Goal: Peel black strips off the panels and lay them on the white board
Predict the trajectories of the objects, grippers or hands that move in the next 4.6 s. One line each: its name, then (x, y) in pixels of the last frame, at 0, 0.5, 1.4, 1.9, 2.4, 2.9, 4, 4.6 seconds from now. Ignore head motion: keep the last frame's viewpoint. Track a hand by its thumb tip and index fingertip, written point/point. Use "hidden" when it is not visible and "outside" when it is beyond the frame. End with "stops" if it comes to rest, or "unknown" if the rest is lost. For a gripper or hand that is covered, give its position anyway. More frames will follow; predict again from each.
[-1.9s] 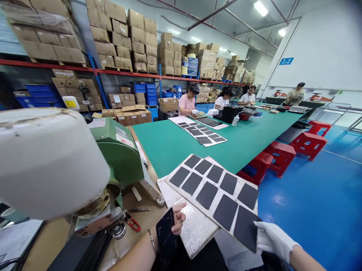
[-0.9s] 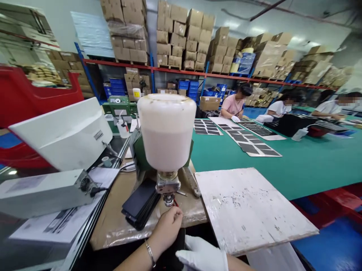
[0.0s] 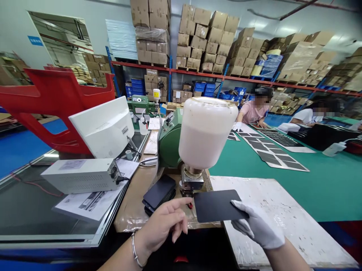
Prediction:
black rectangular panel: (219, 205) (213, 203) (189, 206) (160, 209) (194, 235) (178, 230) (175, 203) (175, 241)
left hand: (187, 214)/(192, 202) (196, 212)/(201, 209) (177, 214)/(177, 203) (151, 215)/(155, 229) (191, 214)/(195, 207) (173, 204)/(178, 196) (157, 198)/(157, 207) (175, 221)/(174, 228)
right hand: (234, 200)/(250, 223) (225, 198)/(243, 226) (204, 205)/(198, 210) (178, 203)/(170, 209) (218, 211)/(203, 215) (183, 201)/(173, 195) (192, 204)/(188, 200) (187, 244)/(189, 233)

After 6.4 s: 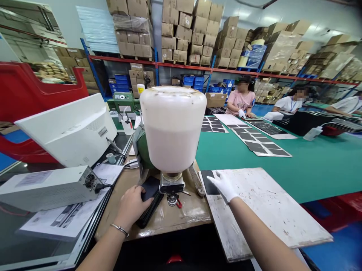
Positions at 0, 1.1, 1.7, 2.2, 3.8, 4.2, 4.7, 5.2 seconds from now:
black rectangular panel: (149, 190) (181, 263) (178, 212) (132, 232) (202, 209) (142, 219) (144, 262) (179, 242)
black rectangular panel: hidden (146, 260) outside outside (159, 251) outside outside (124, 254)
left hand: (151, 197)/(145, 194) (143, 229)/(162, 231) (159, 217)/(159, 227) (128, 236)/(128, 236) (184, 207)/(178, 218) (122, 213)/(127, 224) (143, 244)/(151, 253) (152, 204)/(177, 202)

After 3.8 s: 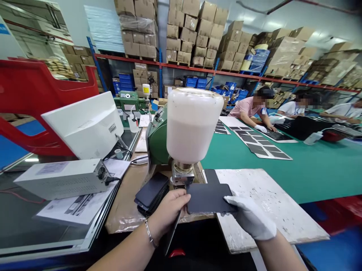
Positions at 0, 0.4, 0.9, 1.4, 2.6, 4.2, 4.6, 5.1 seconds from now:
black rectangular panel: (210, 198) (160, 201) (162, 236) (194, 220) (227, 181) stops
black rectangular panel: (173, 232) (102, 257) outside (138, 235) (166, 223) (189, 228) (195, 226) (163, 242)
left hand: (194, 196)/(189, 205) (139, 199)/(143, 209) (160, 224)/(167, 232) (165, 192)/(186, 193) (164, 198)/(171, 201) unknown
right hand: (224, 197)/(223, 202) (176, 201)/(171, 198) (176, 234)/(173, 212) (190, 208)/(185, 200) (205, 182)/(205, 179) (204, 213)/(192, 206) (193, 202)/(183, 192) (169, 219)/(173, 210)

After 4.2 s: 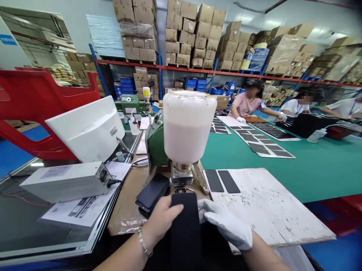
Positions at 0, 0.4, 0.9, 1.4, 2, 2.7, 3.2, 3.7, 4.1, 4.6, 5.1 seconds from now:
black rectangular panel: (186, 227) (191, 224) (161, 239) (209, 198) (133, 216) (200, 221) (143, 237) (226, 190) (245, 179) (242, 181) (242, 181)
black rectangular panel: hidden hidden hidden hidden hidden hidden hidden (154, 187) (154, 187) (156, 185) (162, 251)
right hand: (203, 214)/(191, 207) (191, 202)/(182, 193) (168, 219)/(172, 210) (223, 197)/(223, 199) (156, 211)/(151, 207) (197, 207)/(193, 200) (146, 218)/(143, 209) unknown

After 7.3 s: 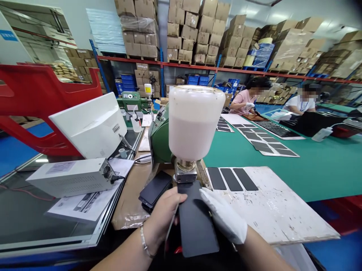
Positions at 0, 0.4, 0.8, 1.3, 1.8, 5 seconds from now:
black rectangular panel: (197, 218) (157, 229) (197, 225) (198, 194) (141, 211) (261, 180)
black rectangular panel: hidden (128, 258) (140, 248) (154, 235) hidden (197, 194)

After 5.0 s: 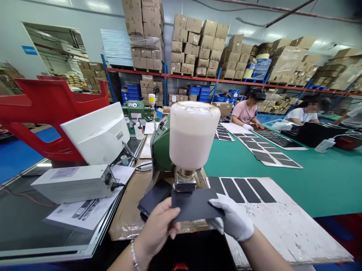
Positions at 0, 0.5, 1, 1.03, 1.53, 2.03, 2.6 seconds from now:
black rectangular panel: (197, 204) (153, 219) (205, 230) (206, 230) (148, 244) (205, 210) (149, 210)
left hand: (179, 208)/(182, 210) (143, 226)/(143, 220) (201, 204)/(206, 204) (201, 202)/(205, 203) (146, 215)/(152, 210) (190, 215)/(189, 218) unknown
right hand: (204, 200)/(213, 223) (172, 217)/(163, 216) (215, 211)/(200, 202) (214, 209)/(200, 200) (152, 225)/(146, 215) (219, 207)/(218, 206) (168, 211)/(165, 209)

